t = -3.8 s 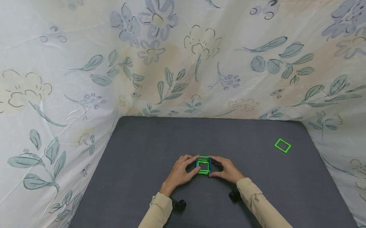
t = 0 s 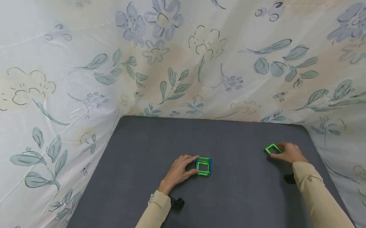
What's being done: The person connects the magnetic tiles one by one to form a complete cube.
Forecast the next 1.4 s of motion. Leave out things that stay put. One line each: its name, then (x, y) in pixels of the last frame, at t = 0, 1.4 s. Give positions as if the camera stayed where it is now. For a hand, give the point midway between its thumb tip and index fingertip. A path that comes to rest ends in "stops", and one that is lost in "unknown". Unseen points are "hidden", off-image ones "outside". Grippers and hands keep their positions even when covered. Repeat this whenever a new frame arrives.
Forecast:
green square magnetic tile: (274, 150) (205, 164)
right hand: (277, 151) (204, 166)

